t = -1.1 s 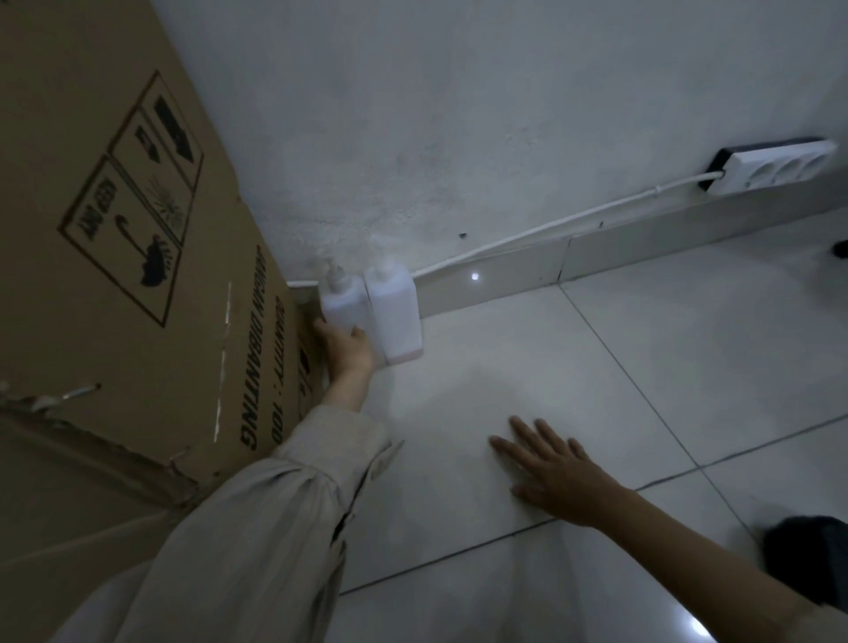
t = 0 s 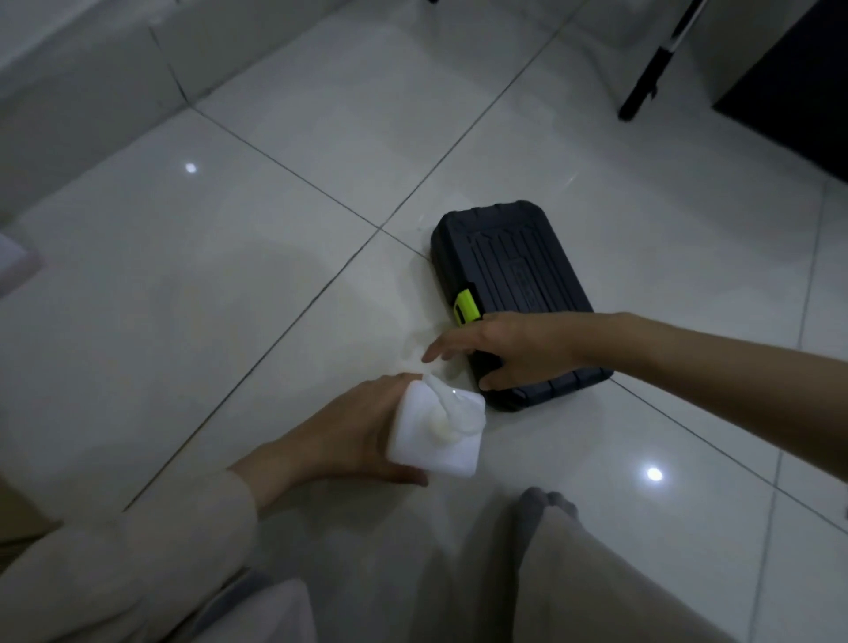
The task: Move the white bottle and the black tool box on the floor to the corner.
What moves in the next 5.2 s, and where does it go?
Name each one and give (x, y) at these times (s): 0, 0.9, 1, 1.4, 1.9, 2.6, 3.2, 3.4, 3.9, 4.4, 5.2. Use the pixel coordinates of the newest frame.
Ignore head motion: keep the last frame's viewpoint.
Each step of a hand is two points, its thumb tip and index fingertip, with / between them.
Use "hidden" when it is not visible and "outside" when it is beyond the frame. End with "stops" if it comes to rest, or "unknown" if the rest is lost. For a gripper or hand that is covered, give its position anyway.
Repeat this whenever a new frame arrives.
white pump bottle with orange liquid: (436, 431) (107, 200) (74, 192) (36, 170) outside outside outside stops
black tool box with green latch: (519, 298) (519, 298) (519, 298) (519, 298) (519, 298) (519, 298) (519, 298) (530, 294) (520, 298) (402, 273) outside
white pump bottle with white cap: (13, 262) (13, 262) (13, 262) (13, 262) outside outside hidden hidden hidden hidden outside
left hand: (434, 492)/(443, 385) (96, 224)/(71, 205) (73, 230)/(47, 206) outside outside outside (351, 202)/(364, 188) (469, 218)/(461, 200) (502, 282)/(455, 244) (408, 287)/(336, 256) (73, 351)/outside
right hand: (478, 388)/(420, 364) (83, 229)/(124, 166) (61, 228)/(103, 166) (27, 215)/(82, 166) outside/(5, 170) (14, 221)/outside (417, 239)/(392, 236) (564, 290)/(548, 262) (547, 318)/(568, 300) (422, 284)/(454, 266) (81, 360)/(81, 313)

